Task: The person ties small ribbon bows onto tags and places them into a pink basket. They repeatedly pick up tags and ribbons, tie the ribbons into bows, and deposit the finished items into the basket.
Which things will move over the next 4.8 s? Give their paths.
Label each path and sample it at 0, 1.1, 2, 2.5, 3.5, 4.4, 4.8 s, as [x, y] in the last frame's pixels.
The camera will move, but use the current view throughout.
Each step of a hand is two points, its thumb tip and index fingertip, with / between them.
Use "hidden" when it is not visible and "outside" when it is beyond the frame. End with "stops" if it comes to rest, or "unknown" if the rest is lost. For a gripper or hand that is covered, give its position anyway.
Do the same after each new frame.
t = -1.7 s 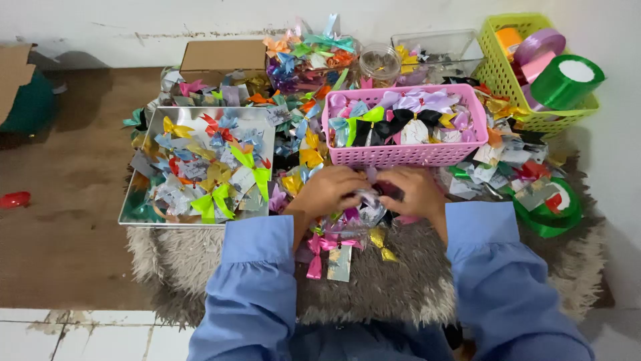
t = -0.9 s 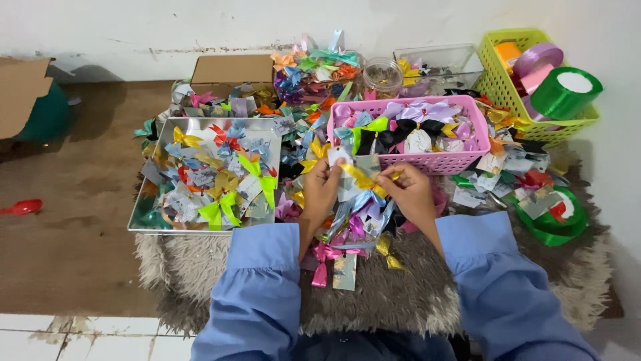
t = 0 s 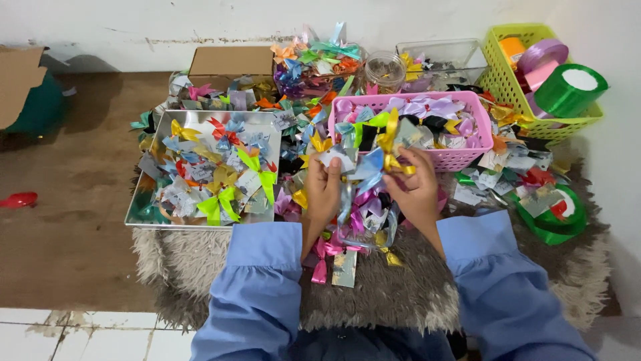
gold ribbon bow with tag: [396, 145] [416, 141] [410, 144] [405, 145] [408, 141] [520, 114] [538, 116]
light blue ribbon bow: [368, 172] [381, 164] [378, 161] [375, 161] [381, 168] [504, 123] [518, 125]
white paper tag: [338, 160] [352, 170] [362, 171] [371, 180] [361, 168] [349, 162] [354, 157]
left hand: [334, 161]/[335, 161] [347, 171]/[349, 176] [356, 176]/[362, 180] [366, 185]/[375, 188] [354, 171]/[346, 153] [338, 163]/[334, 149] [344, 162]/[332, 148]
right hand: [382, 177]/[398, 150] [402, 172]/[427, 147] [395, 172]/[416, 152] [390, 178]/[414, 155] [394, 174]/[416, 150] [502, 126]/[504, 136] [510, 124]/[527, 116]

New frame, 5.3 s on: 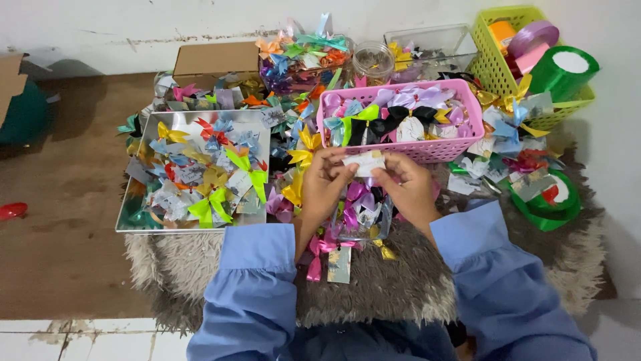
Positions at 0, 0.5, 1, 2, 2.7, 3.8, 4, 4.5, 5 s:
lavender ribbon bow: hidden hidden hidden [367, 166] [362, 173] [362, 178] [361, 175] [353, 164] [325, 148]
white paper tag: [364, 163] [470, 113] [498, 115] stops
left hand: [356, 167]/[344, 151] [367, 184]/[366, 163] [366, 200]/[375, 183] [367, 187]/[363, 173] [347, 161]/[344, 154] [364, 179]/[360, 160] [360, 177]/[357, 166] [349, 165]/[344, 164] [320, 149]/[315, 143]
right hand: [373, 173]/[374, 158] [482, 119]/[484, 131] [492, 120]/[512, 108] [384, 171]/[387, 159] [376, 177]/[385, 151] [375, 180]/[374, 164] [379, 173]/[374, 157] [490, 175]/[506, 189] [377, 237]/[358, 206]

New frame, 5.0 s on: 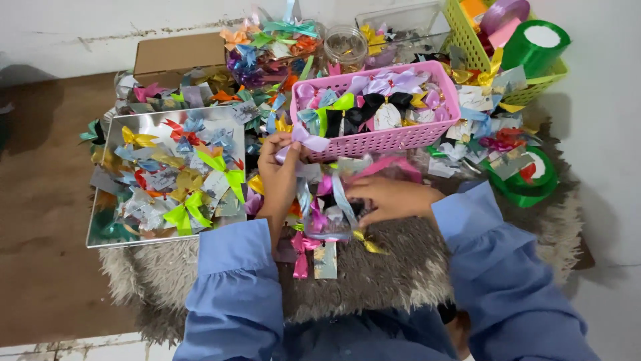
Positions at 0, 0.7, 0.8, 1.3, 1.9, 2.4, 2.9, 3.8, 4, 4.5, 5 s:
pink plastic basket of bows: [376, 109] [376, 109] [376, 109] [376, 109] [376, 107] [377, 44] [332, 88] [368, 106] [323, 110] stops
lavender ribbon bow: [301, 141] [289, 138] [287, 138] [285, 137] [313, 161] [342, 196] [346, 201] [350, 197] [351, 196] [346, 185] [339, 178]
small clear container of bows: [330, 209] [330, 199] [339, 196] [344, 193] stops
left hand: [297, 142]/[291, 137] [283, 139]/[280, 133] [281, 139]/[277, 134] [279, 139]/[274, 134] [313, 158]/[309, 147] [335, 195]/[348, 186] [335, 195]/[349, 192] [340, 201]/[347, 193] [341, 198]/[348, 191] [332, 182]/[343, 170] [330, 177]/[339, 166]
right hand: [362, 228]/[341, 198] [374, 196]/[369, 185] [381, 185]/[368, 172] [380, 170]/[376, 157] [394, 138]/[396, 130] [387, 73]/[408, 66] [349, 111]/[358, 96] [390, 135]/[389, 125] [346, 137]/[346, 126] [411, 133]/[407, 134] [425, 127]/[421, 126]

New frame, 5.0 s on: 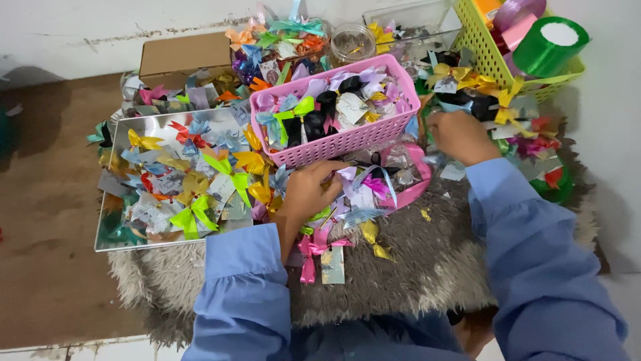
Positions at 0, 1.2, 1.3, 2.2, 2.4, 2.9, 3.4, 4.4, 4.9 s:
lavender ribbon bow: [347, 180] [332, 159] [333, 158] [323, 158] [324, 157] [318, 147] [309, 89] stops
scissors with lime-yellow handles: hidden [451, 113] [450, 104] [390, 171] [387, 170] [409, 137] [377, 107] [360, 128] [359, 128]
loose green ribbon strip: hidden [444, 105] [441, 95] [420, 109] stops
left hand: [338, 179]/[347, 169] [332, 162]/[330, 148] [332, 161]/[330, 148] [322, 160]/[318, 148] [322, 160]/[318, 148] [318, 149]/[312, 138] [314, 91]/[293, 76] [319, 96]/[296, 87] [313, 96]/[292, 85]
right hand: [435, 127]/[430, 126] [456, 109]/[458, 99] [463, 92]/[470, 84] [405, 181]/[419, 173] [398, 178]/[415, 169] [421, 138]/[414, 131] [388, 141]/[390, 126] [360, 161]/[368, 145] [362, 158]/[372, 152]

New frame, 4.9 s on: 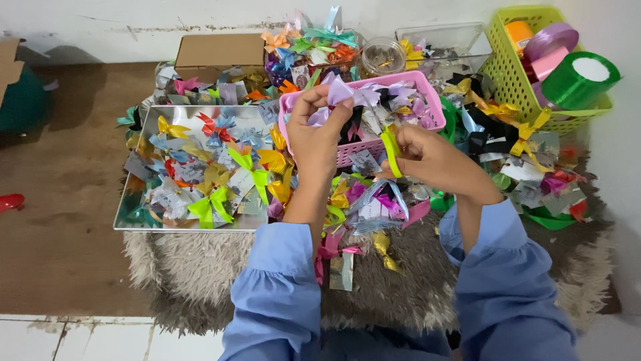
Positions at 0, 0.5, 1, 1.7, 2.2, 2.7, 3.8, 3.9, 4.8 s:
lavender ribbon bow: [342, 97] [333, 96] [335, 100] [340, 126] [345, 131] [343, 130] [381, 122] [386, 123] [369, 108]
scissors with lime-yellow handles: [387, 136] [388, 139] [393, 151] [397, 166] [394, 167] [394, 166] [433, 112] [437, 110] [455, 99]
left hand: [347, 101]/[327, 89] [343, 100]/[324, 88] [336, 102]/[324, 88] [343, 132]/[344, 112] [349, 138]/[352, 120] [347, 137]/[350, 119] [387, 130]/[379, 114] [391, 135]/[384, 113] [382, 128]/[374, 118]
right hand: [387, 166]/[396, 162] [395, 159]/[399, 160] [412, 174]/[415, 165] [406, 185]/[409, 176] [408, 186]/[413, 180] [412, 183]/[412, 182] [399, 136]/[428, 109] [404, 132]/[431, 106] [418, 125]/[443, 101]

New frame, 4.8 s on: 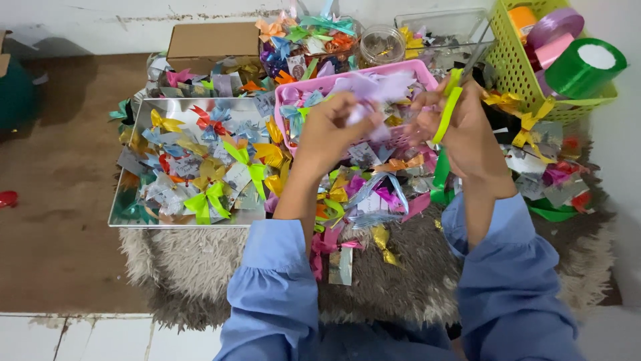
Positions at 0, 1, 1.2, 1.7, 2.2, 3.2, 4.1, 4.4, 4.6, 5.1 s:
lavender ribbon bow: [368, 98] [333, 85] [335, 86] [326, 83] [322, 83] [328, 84] [332, 82] [336, 82] [342, 85] [353, 92]
scissors with lime-yellow handles: [456, 88] [382, 136] [382, 135] [381, 135] [379, 138] [380, 139] [380, 146] [385, 148] [382, 154] [382, 154]
left hand: [380, 119]/[373, 108] [355, 93]/[344, 84] [357, 93]/[344, 84] [349, 90]/[341, 84] [343, 88]/[333, 82] [349, 91]/[339, 83] [332, 92]/[332, 89] [333, 93]/[324, 86] [339, 96]/[331, 89] [349, 104]/[338, 93]
right hand: [417, 116]/[443, 90] [376, 164]/[379, 154] [377, 163]/[380, 153] [375, 165]/[380, 156] [373, 164]/[378, 160] [374, 166]/[380, 159] [379, 169]/[383, 162] [381, 174]/[401, 169] [378, 178]/[401, 170] [380, 180]/[391, 172]

